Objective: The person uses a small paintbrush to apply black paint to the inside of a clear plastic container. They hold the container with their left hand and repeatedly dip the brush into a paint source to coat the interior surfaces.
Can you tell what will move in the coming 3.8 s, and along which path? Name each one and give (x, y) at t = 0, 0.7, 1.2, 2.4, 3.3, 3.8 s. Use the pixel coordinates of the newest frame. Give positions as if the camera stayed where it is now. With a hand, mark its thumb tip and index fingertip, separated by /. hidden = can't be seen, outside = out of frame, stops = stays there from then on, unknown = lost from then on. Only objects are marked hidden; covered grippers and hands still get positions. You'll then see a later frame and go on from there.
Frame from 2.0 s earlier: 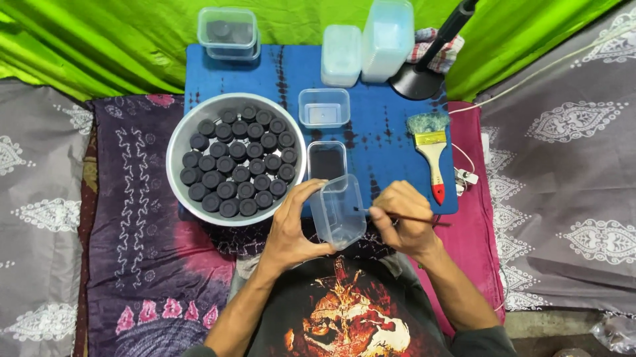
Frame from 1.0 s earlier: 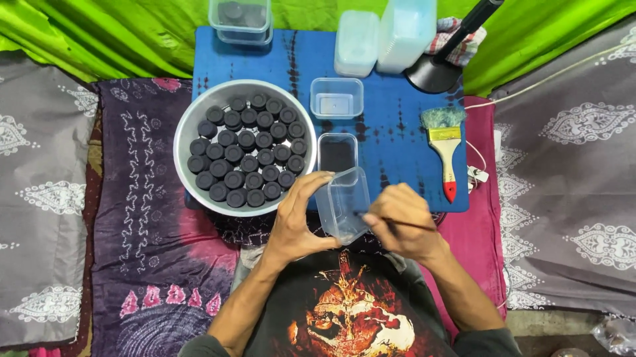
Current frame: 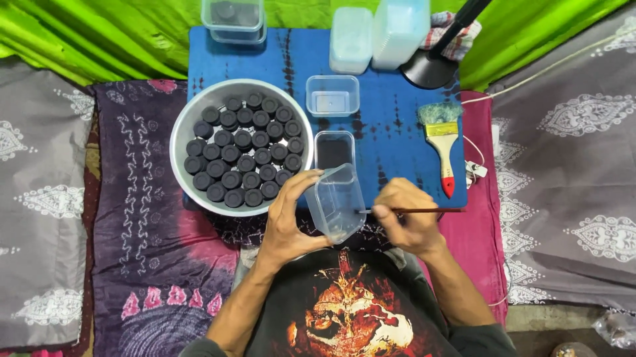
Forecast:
thin brown-handled paintbrush: (409, 210) (392, 215) (393, 203) (399, 210) (381, 208) (389, 209)
left hand: (346, 233)/(318, 178) (348, 236)/(320, 182) (349, 240)/(322, 181) (343, 249)/(316, 181) (342, 246)/(316, 182) (343, 244)/(318, 183)
right hand: (373, 203)/(377, 217) (359, 210)/(368, 221) (358, 199)/(362, 203) (355, 195)/(355, 193) (343, 199)/(347, 199) (352, 194)/(352, 194)

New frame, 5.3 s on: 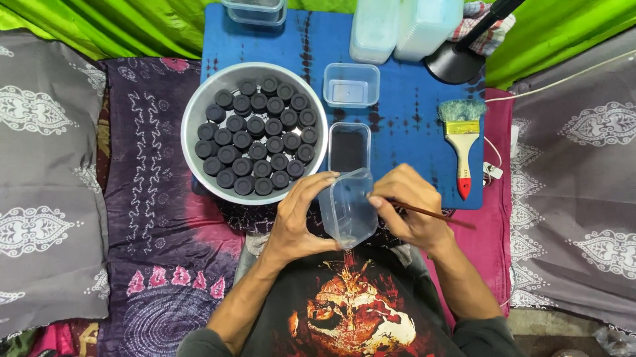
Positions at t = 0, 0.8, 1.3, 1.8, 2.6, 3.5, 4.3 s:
thin brown-handled paintbrush: (419, 210) (397, 219) (398, 221) (413, 207) (383, 225) (379, 234) (395, 211)
left hand: (357, 244)/(335, 179) (358, 247)/(334, 180) (351, 245)/(328, 181) (352, 242)/(330, 173) (350, 237)/(333, 174) (348, 235)/(330, 174) (349, 242)/(332, 175)
right hand: (369, 199)/(369, 205) (355, 195)/(353, 198) (353, 219)/(351, 224) (369, 193)/(367, 201) (345, 218)/(344, 219) (341, 222)/(339, 221) (360, 193)/(361, 190)

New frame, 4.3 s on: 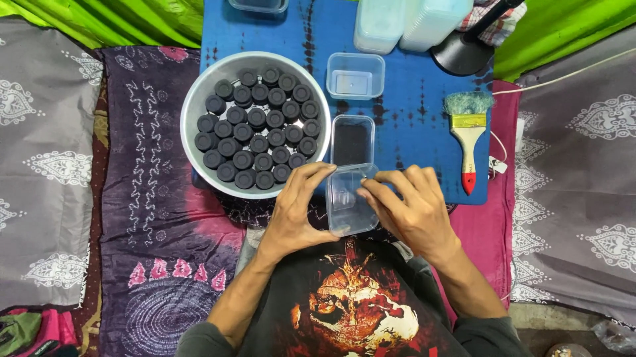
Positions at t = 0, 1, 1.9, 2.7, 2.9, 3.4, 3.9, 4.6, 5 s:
thin brown-handled paintbrush: (399, 206) (385, 218) (406, 218) (405, 223) (388, 221) (396, 209) (391, 218) (396, 212) (404, 214)
right hand: (363, 187)/(364, 185) (345, 210)/(344, 209) (354, 224)/(361, 220) (353, 220)/(360, 219) (347, 216)/(352, 216) (350, 202)/(355, 200) (347, 210)/(368, 213) (351, 211)/(373, 213) (361, 209)/(383, 215)

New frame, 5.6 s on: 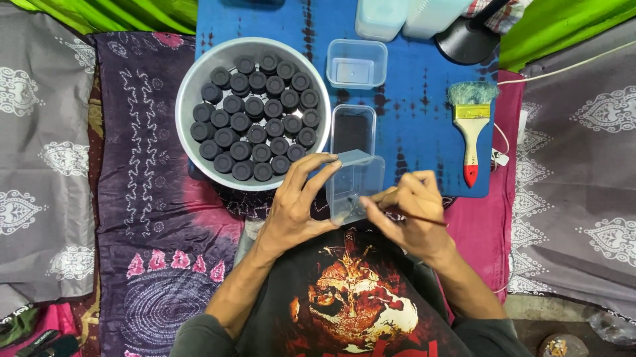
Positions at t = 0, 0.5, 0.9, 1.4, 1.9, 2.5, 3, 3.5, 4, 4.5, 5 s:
thin brown-handled paintbrush: (399, 213) (423, 226) (400, 225) (401, 231) (407, 219) (407, 208) (398, 219) (393, 220) (398, 225) (395, 220) (385, 203)
left hand: (354, 215)/(342, 162) (354, 214)/(341, 160) (356, 216)/(342, 160) (354, 220)/(341, 162) (354, 220)/(340, 160) (356, 216)/(341, 158) (352, 221)/(338, 160) (352, 219)/(337, 159) (349, 221)/(333, 158) stops
right hand: (364, 199)/(383, 209) (375, 208)/(394, 219) (354, 214)/(373, 219) (352, 223)/(372, 225) (360, 213)/(384, 220) (364, 200)/(386, 208) (349, 213)/(367, 215) (343, 217)/(363, 213) (346, 221)/(363, 214) (343, 217)/(357, 209) (340, 203)/(351, 199)

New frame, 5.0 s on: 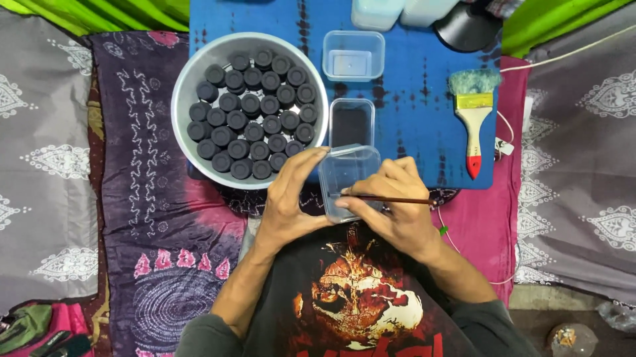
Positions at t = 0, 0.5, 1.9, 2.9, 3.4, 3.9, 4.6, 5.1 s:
thin brown-handled paintbrush: (384, 198) (394, 193) (385, 209) (386, 206) (388, 215) (406, 214) (413, 201) (402, 191)
right hand: (337, 200)/(349, 196) (341, 187)/(346, 183) (340, 209)/(338, 200) (338, 187)/(339, 181) (345, 218)/(344, 213) (352, 218)/(352, 216) (360, 218)/(360, 215) (353, 204)/(358, 206)

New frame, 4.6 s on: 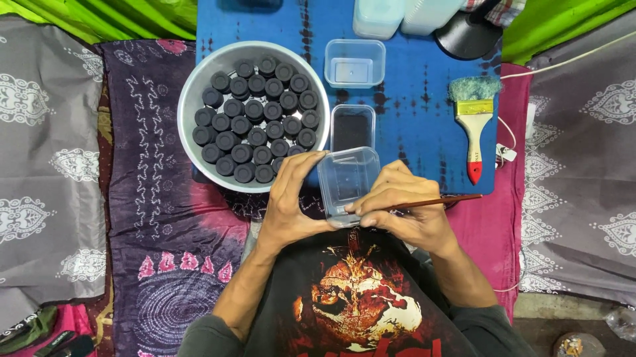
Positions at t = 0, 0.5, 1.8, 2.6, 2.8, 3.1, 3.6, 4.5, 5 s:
thin brown-handled paintbrush: (411, 204) (400, 194) (384, 208) (386, 197) (377, 208) (392, 201) (383, 209) (390, 213) (388, 211)
left hand: (351, 224)/(322, 155) (350, 225)/(322, 154) (351, 220)/(323, 157) (350, 221)/(327, 157) (352, 219)/(327, 156) (349, 222)/(326, 156) (349, 223)/(328, 159) (355, 224)/(336, 160) (356, 224)/(336, 159)
right hand: (359, 221)/(360, 218) (352, 208)/(357, 209) (337, 205)/(339, 196) (352, 199)/(366, 198) (332, 209)/(343, 204) (349, 196)/(353, 192) (344, 215)/(352, 211) (348, 216)/(356, 213) (352, 208)/(358, 208)

